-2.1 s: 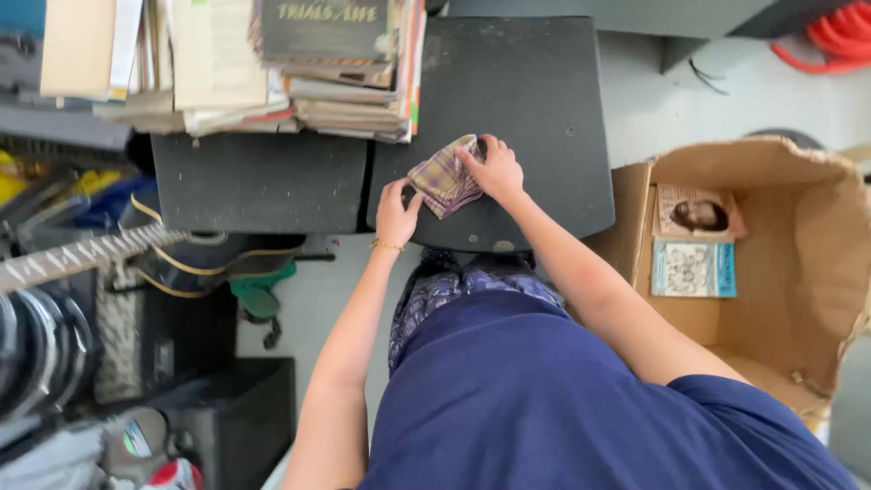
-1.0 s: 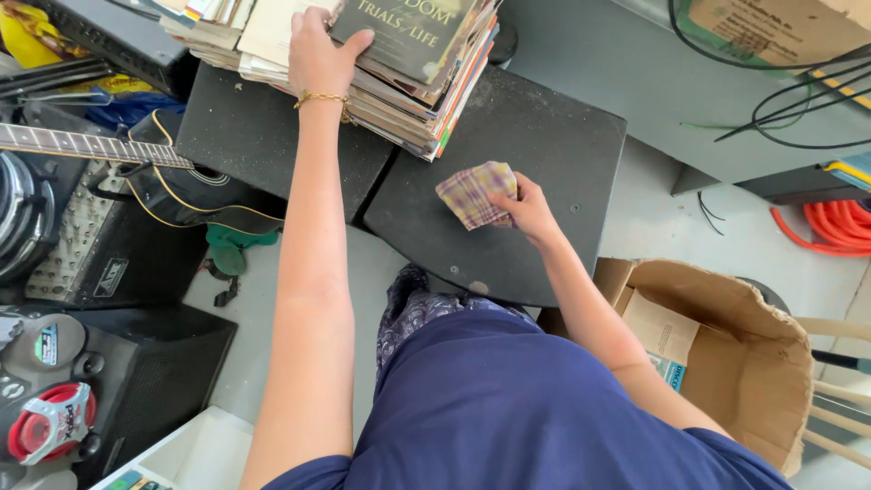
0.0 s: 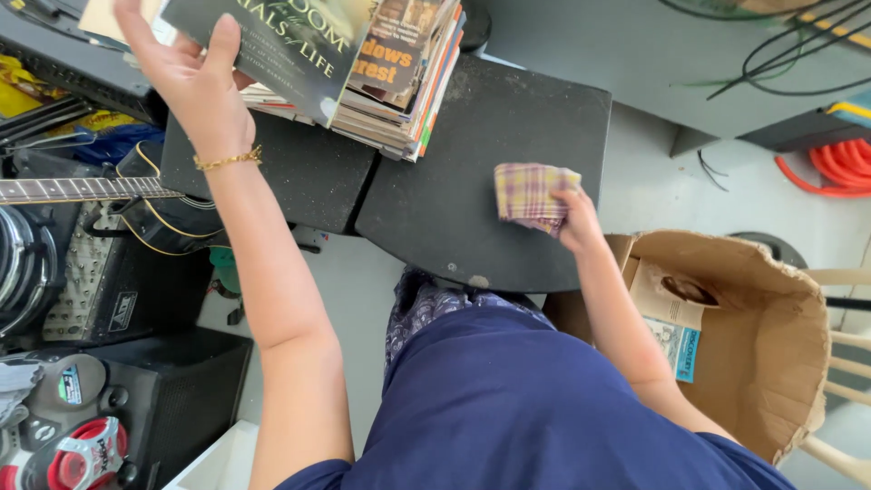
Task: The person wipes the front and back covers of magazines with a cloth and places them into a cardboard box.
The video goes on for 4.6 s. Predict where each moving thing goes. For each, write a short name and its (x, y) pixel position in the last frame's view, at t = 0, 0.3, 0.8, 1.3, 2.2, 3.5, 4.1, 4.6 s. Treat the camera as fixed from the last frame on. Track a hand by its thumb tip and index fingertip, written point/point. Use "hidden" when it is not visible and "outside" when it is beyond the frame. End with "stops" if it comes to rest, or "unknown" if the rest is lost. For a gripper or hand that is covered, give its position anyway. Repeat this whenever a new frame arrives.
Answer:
plaid cloth: (533, 195) (611, 169) (551, 145) (471, 158) (436, 163) (507, 167) (534, 172) (442, 191)
dark green In Touch magazine: (279, 38) (477, 72) (472, 188) (416, 208) (456, 215) (437, 221) (442, 215) (485, 194)
left hand: (235, 31)/outside (435, 68)/(424, 14) (429, 199)/(413, 178) (406, 230)/(417, 207) (412, 235)/(394, 199) (458, 202)/(475, 164) (459, 169)/(454, 152) (429, 200)/(425, 184)
right hand: (557, 196)/(555, 179) (628, 182)/(632, 166) (545, 170)/(553, 161) (487, 175)/(492, 166) (416, 189)/(409, 164) (506, 178)/(517, 179) (529, 155)/(547, 140) (427, 187)/(432, 179)

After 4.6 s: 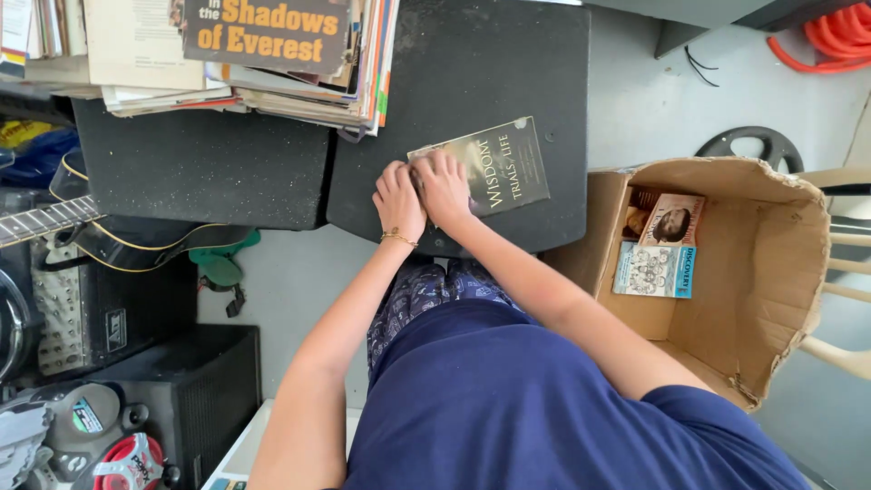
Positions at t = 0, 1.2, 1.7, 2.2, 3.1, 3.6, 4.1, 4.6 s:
plaid cloth: (430, 180) (435, 225) (536, 211) (597, 179) (496, 100) (552, 117) (558, 146) (540, 178)
dark green In Touch magazine: (482, 169) (478, 187) (471, 184) (502, 196) (471, 196) (476, 186) (481, 173) (488, 165)
left hand: (418, 189)/(410, 173) (426, 210)/(405, 162) (442, 252)/(445, 215) (447, 224)/(455, 220) (438, 234)/(391, 174) (442, 231)/(402, 173) (439, 193)/(439, 140) (499, 134)/(480, 123)
right hand: (413, 176)/(418, 166) (421, 227)/(433, 225) (518, 196)/(543, 181) (600, 141)/(585, 159) (499, 93)/(507, 72) (556, 99)/(557, 96) (554, 118)/(571, 111) (530, 151)/(542, 144)

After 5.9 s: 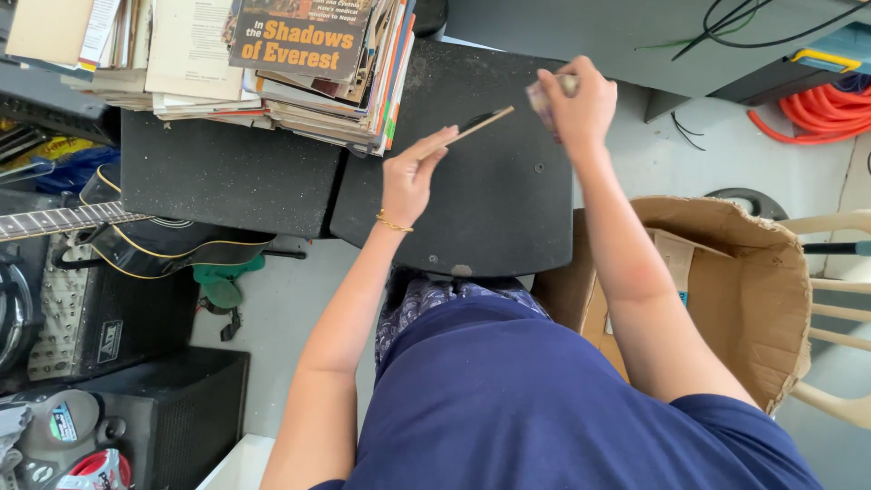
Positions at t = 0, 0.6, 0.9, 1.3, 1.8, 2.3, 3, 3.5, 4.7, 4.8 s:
plaid cloth: (548, 101) (533, 169) (464, 175) (554, 94) (565, 150) (505, 251) (551, 297) (646, 339) (647, 323) (647, 323)
dark green In Touch magazine: (470, 129) (463, 141) (461, 138) (458, 142) (460, 149) (440, 205) (524, 256) (647, 303) (639, 308) (638, 308)
left hand: (445, 151)/(453, 129) (460, 181)/(451, 172) (451, 163)/(449, 169) (443, 163)/(439, 173) (452, 164)/(447, 178) (431, 235)/(414, 196) (513, 218)/(524, 241) (616, 280)/(615, 278) (591, 298)/(598, 281) (592, 300)/(596, 280)
right hand: (542, 73)/(562, 80) (503, 147)/(506, 148) (446, 165)/(456, 158) (563, 62)/(568, 77) (562, 108)/(563, 114) (481, 227)/(480, 224) (547, 258)/(554, 270) (662, 316)/(667, 326) stops

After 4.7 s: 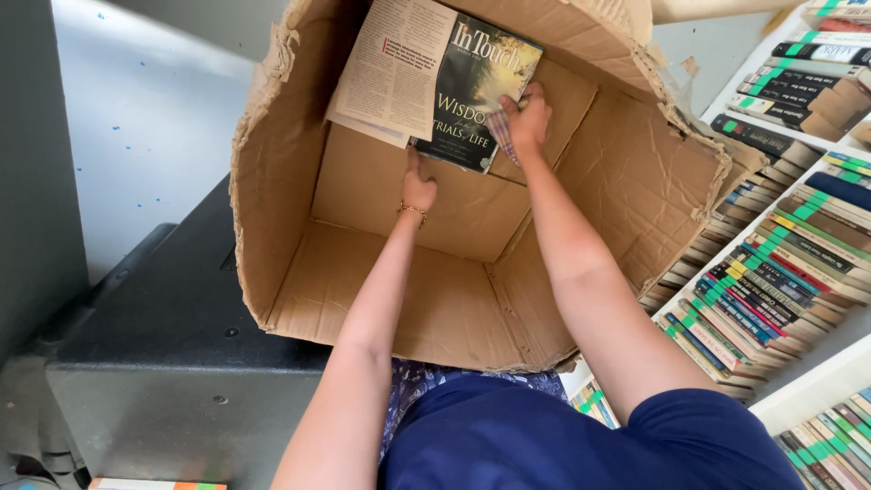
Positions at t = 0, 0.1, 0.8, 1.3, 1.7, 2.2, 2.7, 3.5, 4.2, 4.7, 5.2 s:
plaid cloth: (502, 133) (502, 134) (481, 156) (433, 188) (417, 187) (410, 182) (414, 187) (460, 179) (467, 181) (472, 174) (308, 269)
dark green In Touch magazine: (476, 94) (475, 95) (460, 112) (453, 112) (453, 112) (453, 112) (453, 112) (448, 125) (440, 127) (431, 126) (375, 356)
Power for Living magazine with man's portrait: (391, 71) (391, 71) (391, 71) (385, 99) (362, 89) (366, 92) (366, 94) (340, 106) stops
left hand: (427, 183)/(408, 145) (430, 182)/(404, 146) (397, 178)/(384, 155) (331, 150)/(324, 131) (389, 175)/(391, 137) (365, 159)/(367, 141) (373, 167)/(374, 156) (417, 204)/(415, 160) (417, 185)/(398, 155) (417, 191)/(389, 163) (273, 266)/(287, 247)
right hand: (504, 98)/(523, 91) (503, 99)/(523, 92) (482, 126)/(501, 90) (418, 173)/(383, 143) (395, 168)/(396, 151) (393, 159)/(380, 134) (395, 165)/(391, 134) (453, 155)/(472, 104) (451, 150)/(485, 113) (457, 141)/(490, 99) (277, 278)/(286, 240)

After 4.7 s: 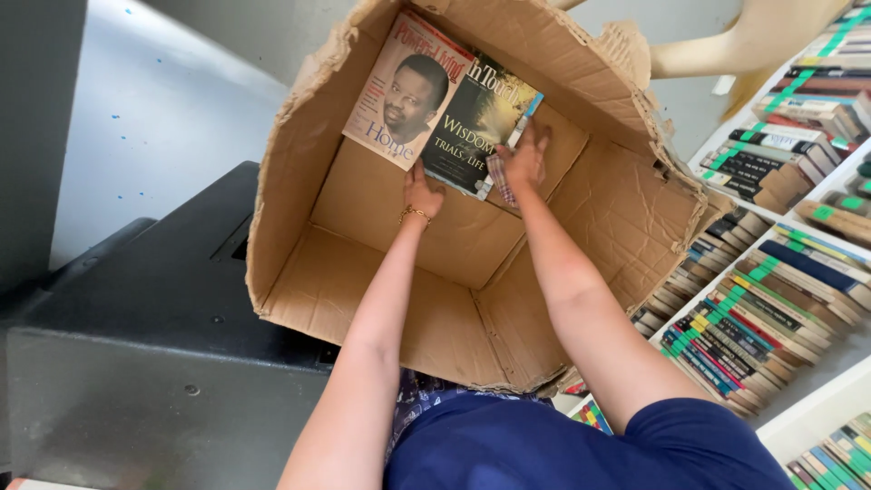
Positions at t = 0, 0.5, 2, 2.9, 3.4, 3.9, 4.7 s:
plaid cloth: (502, 177) (379, 206) outside (113, 356) (107, 409) (134, 270) (209, 400)
dark green In Touch magazine: (476, 125) (468, 262) stops
Shadows of Everest magazine: hidden hidden outside (167, 378) (180, 376) (138, 366) (171, 355)
left hand: (444, 189)/(422, 160) (346, 199)/(363, 184) outside (236, 417)/(246, 418) (238, 409)/(253, 409) (134, 364)/(84, 356) (105, 295)/(73, 264)
right hand: (495, 145)/(530, 113) (360, 202)/(369, 173) outside (95, 370)/(91, 362) (114, 421)/(98, 402) (53, 285)/(91, 209) (201, 412)/(155, 389)

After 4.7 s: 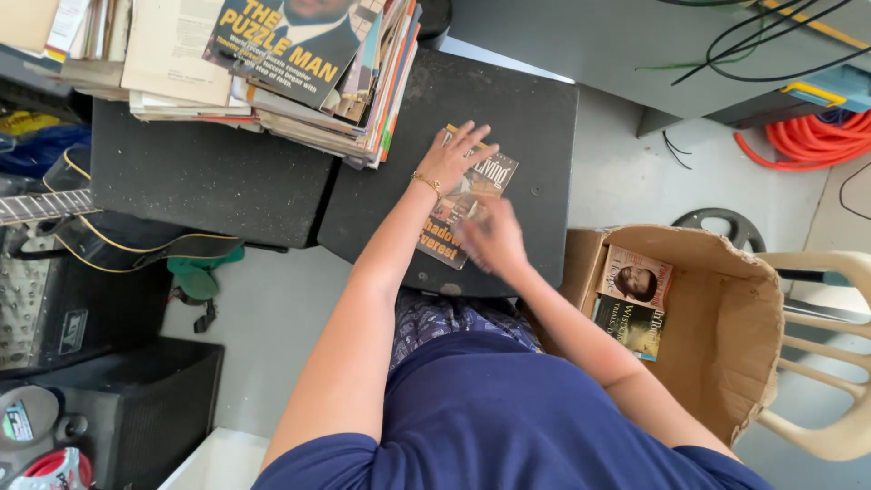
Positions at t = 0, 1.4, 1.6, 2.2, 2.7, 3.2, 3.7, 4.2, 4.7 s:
plaid cloth: (474, 225) (517, 191) (447, 162) (465, 93) (534, 143) (585, 137) (506, 125) (460, 128) (447, 237)
Shadows of Everest magazine: (463, 199) (449, 153) (436, 157) (425, 185) (458, 173) (469, 172) (451, 192) (447, 204) (423, 176)
left hand: (465, 160)/(495, 147) (413, 156)/(405, 152) (408, 201)/(406, 214) (398, 227)/(397, 240) (408, 214)/(412, 212) (418, 207)/(426, 199) (406, 226)/(415, 219) (405, 233)/(411, 226) (412, 224)/(418, 210)
right hand: (463, 223)/(476, 197) (522, 185)/(528, 168) (444, 157)/(452, 141) (465, 79)/(475, 80) (540, 120)/(547, 122) (597, 116)/(605, 112) (507, 118)/(512, 122) (458, 126)/(466, 128) (441, 253)/(434, 211)

